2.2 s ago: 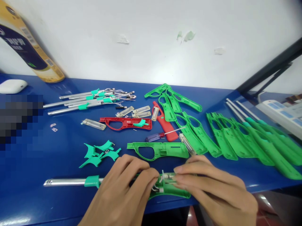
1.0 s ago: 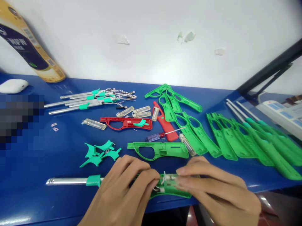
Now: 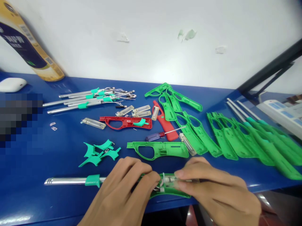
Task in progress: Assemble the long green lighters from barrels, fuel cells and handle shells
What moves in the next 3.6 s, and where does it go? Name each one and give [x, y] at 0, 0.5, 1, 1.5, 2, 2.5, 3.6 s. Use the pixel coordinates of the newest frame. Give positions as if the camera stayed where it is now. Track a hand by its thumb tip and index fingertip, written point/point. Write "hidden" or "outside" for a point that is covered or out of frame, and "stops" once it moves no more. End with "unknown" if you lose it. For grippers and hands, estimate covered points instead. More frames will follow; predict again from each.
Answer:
left hand: [142, 184]/[157, 180] [144, 183]/[160, 180] [138, 185]/[157, 178] [143, 179]/[157, 179] [146, 181]/[155, 184] [145, 188]/[159, 179] [144, 196]/[153, 179]
right hand: [188, 185]/[178, 190] [182, 185]/[176, 184] [187, 184]/[171, 187] [185, 182]/[175, 182] [190, 185]/[178, 187] [183, 182]/[174, 183] [185, 184]/[172, 178]

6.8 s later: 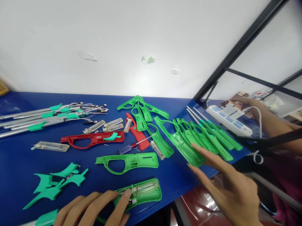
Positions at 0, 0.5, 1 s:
green handle shell half: [182, 144] [159, 167] [127, 197]

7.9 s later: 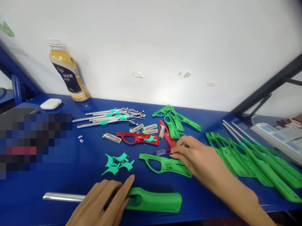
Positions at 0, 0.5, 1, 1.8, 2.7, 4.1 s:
right hand: [174, 152]/[173, 155] [175, 150]/[175, 153] [174, 153]/[173, 156] [180, 184]/[176, 183] [186, 194]/[176, 194] [169, 157]/[158, 148]

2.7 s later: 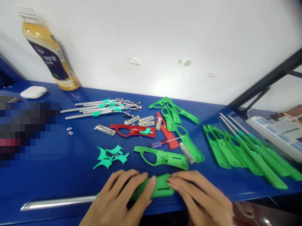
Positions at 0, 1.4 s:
right hand: [180, 186]/[171, 186] [164, 149]/[154, 140]

